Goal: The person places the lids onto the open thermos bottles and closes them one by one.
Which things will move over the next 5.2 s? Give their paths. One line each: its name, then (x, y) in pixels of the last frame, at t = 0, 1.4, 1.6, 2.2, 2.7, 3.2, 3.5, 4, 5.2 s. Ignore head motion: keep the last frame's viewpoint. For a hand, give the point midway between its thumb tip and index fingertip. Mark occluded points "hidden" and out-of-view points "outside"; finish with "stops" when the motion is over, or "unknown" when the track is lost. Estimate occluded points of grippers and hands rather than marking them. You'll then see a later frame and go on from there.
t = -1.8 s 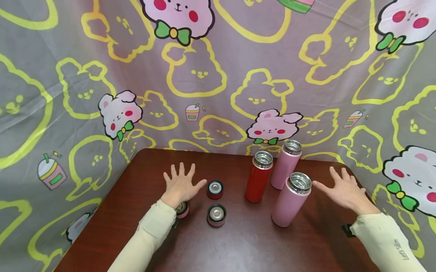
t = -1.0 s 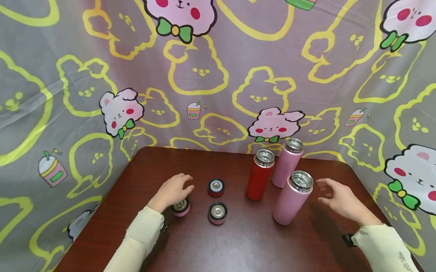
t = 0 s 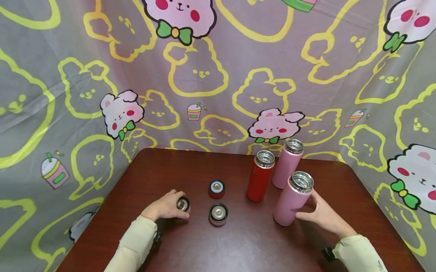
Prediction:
pink thermos lid: (183, 205) (189, 201) (191, 198) (200, 192) (208, 184) (217, 176) (223, 175) (229, 175) (241, 172)
pink thermos bottle: (292, 199) (289, 203) (286, 202) (274, 201) (266, 200) stops
left hand: (187, 206) (191, 201) (192, 200) (203, 193) (211, 182) (219, 176) (226, 175) (231, 173) (242, 172)
right hand: (296, 199) (288, 199) (285, 199) (273, 197) (265, 197) (262, 198) (261, 197) (264, 196) (265, 195)

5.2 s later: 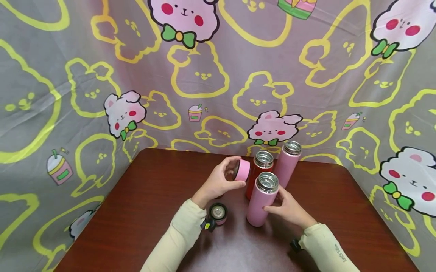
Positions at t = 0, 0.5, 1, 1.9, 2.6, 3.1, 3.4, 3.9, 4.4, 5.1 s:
pink thermos lid: (242, 171) (246, 172) (252, 175) (264, 177) (265, 175) (267, 177) stops
left hand: (243, 171) (247, 171) (254, 175) (265, 176) (267, 174) (268, 175) (268, 175) (270, 178) (270, 179) (267, 179)

